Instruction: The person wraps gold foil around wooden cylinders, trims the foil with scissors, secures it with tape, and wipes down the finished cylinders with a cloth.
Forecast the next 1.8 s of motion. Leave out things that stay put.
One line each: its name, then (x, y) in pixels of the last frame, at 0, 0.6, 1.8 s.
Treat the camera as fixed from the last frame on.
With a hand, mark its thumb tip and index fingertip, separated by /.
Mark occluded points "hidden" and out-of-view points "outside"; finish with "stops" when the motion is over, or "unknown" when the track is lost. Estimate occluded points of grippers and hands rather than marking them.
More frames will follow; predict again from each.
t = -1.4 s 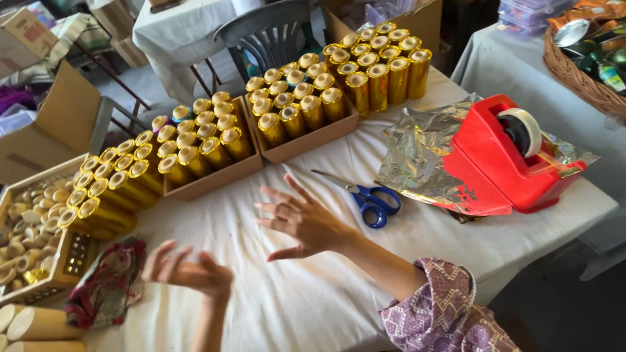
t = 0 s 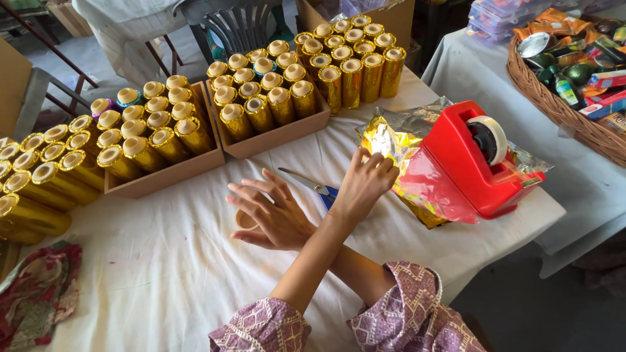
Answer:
left hand: (375, 183)/(386, 178) (378, 151)/(369, 141) (375, 172)/(368, 164)
right hand: (231, 239)/(231, 197) (340, 152)/(350, 130) (386, 186)/(408, 178)

